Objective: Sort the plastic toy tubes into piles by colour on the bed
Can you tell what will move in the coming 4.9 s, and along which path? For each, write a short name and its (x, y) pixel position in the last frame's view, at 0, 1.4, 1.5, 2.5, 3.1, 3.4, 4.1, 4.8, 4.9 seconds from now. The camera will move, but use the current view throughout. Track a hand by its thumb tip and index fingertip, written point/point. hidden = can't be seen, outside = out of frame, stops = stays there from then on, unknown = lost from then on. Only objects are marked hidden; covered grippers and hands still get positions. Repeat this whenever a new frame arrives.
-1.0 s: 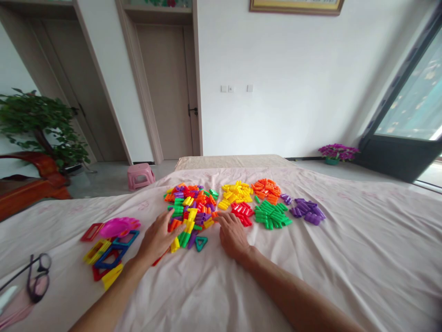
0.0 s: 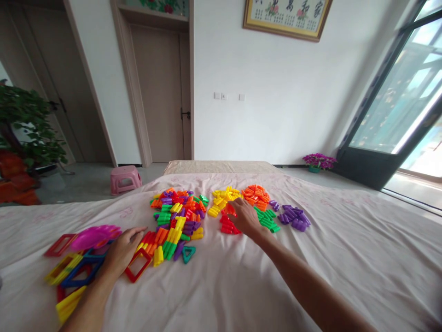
right hand: (230, 214)/(229, 205) (258, 195)/(254, 192) (260, 201)/(257, 198) (269, 204)/(266, 202) (275, 206)/(274, 205) (285, 208)/(281, 205) (211, 219)/(208, 211) (197, 233)/(200, 227) (195, 238)/(199, 228)

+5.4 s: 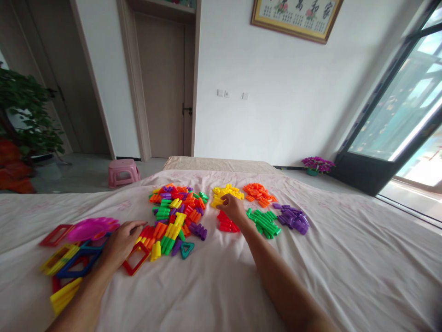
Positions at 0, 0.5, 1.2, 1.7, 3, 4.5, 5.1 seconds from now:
teal triangle tile: (186, 248) (186, 248) (186, 248) (186, 248) (186, 248) (204, 230) (212, 231)
purple tube block: (199, 231) (199, 231) (238, 200) hidden hidden hidden hidden
right hand: (219, 205)/(221, 199) (207, 215)/(207, 211) (237, 206)/(236, 199) (279, 202)/(281, 195) (276, 205)/(278, 200) (205, 231)/(204, 230) (183, 247)/(182, 235)

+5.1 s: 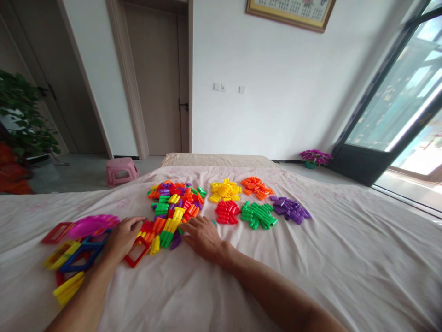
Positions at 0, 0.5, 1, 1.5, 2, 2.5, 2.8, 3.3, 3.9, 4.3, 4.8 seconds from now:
green tube piece: hidden (186, 227) (240, 200) hidden hidden hidden hidden hidden hidden hidden hidden
orange tube block: hidden hidden (192, 211) (192, 211) (192, 211) (191, 217) (193, 218) (247, 184) hidden hidden hidden
yellow tube block: (178, 214) (178, 214) (178, 214) (178, 214) (178, 214) (178, 214) (178, 214) (178, 214) (178, 214) (177, 216) (205, 198)
right hand: (182, 240)/(181, 229) (190, 230)/(189, 228) (245, 200)/(240, 199) (245, 199)/(241, 199) (196, 217)/(193, 207) (196, 220)/(192, 214) (199, 221)/(192, 213) (250, 186)/(249, 178) (227, 191)/(222, 188) (183, 218)/(174, 210) (206, 201)/(201, 199)

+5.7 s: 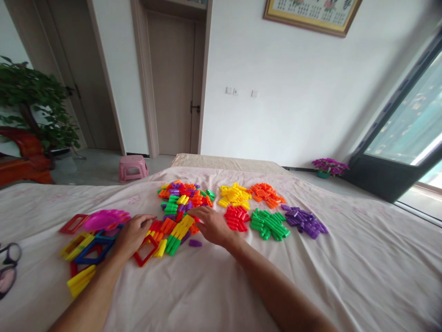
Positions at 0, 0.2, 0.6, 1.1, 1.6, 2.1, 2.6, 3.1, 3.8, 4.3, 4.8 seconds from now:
yellow tube block: (187, 221) (185, 222) (191, 223) (215, 200) (237, 190) hidden hidden hidden hidden hidden hidden
yellow tube piece: hidden hidden hidden (189, 222) (189, 222) (189, 222) (189, 222) (187, 224) (184, 224) (198, 203) (234, 191)
right hand: (197, 224)/(187, 214) (189, 230)/(181, 220) (195, 227)/(189, 218) (215, 202)/(214, 200) (239, 194)/(240, 186) (231, 199)/(229, 191) (211, 206)/(206, 203) (189, 231)/(186, 223) (189, 232)/(181, 225) (201, 208)/(200, 205) (235, 195)/(234, 187)

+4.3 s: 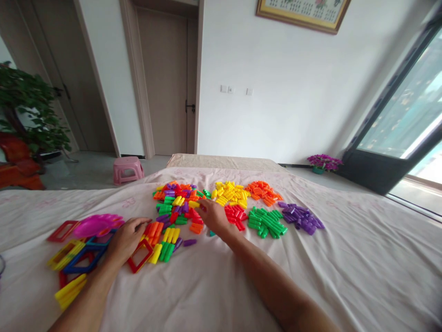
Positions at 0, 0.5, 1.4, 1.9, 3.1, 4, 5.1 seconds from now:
yellow tube piece: (194, 204) (231, 190) hidden hidden hidden hidden hidden
yellow triple tube block: (171, 235) (171, 235) (181, 221) (232, 192) hidden hidden hidden
right hand: (197, 209)/(196, 205) (231, 194)/(230, 186) (183, 224)/(181, 217) (232, 192)/(233, 186) (169, 250)/(167, 239) (261, 196)/(257, 194) (239, 191)/(234, 186)

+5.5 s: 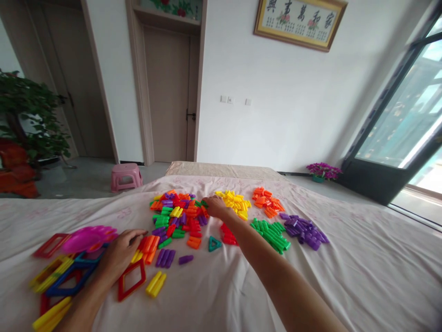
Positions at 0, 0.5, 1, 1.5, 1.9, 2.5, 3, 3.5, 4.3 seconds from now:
green tube piece: (203, 203) (210, 205) (254, 216) (253, 218) stops
single purple tube: (186, 259) (186, 259) (186, 259) (186, 259) (185, 259) (218, 219) (286, 216) hidden hidden
right hand: (207, 209)/(204, 205) (209, 208)/(210, 205) (256, 213)/(255, 216) (230, 218)/(226, 219) (185, 262)/(186, 255) (219, 222)/(218, 221) (288, 213)/(289, 209) (225, 222)/(219, 220) (172, 279)/(166, 262)

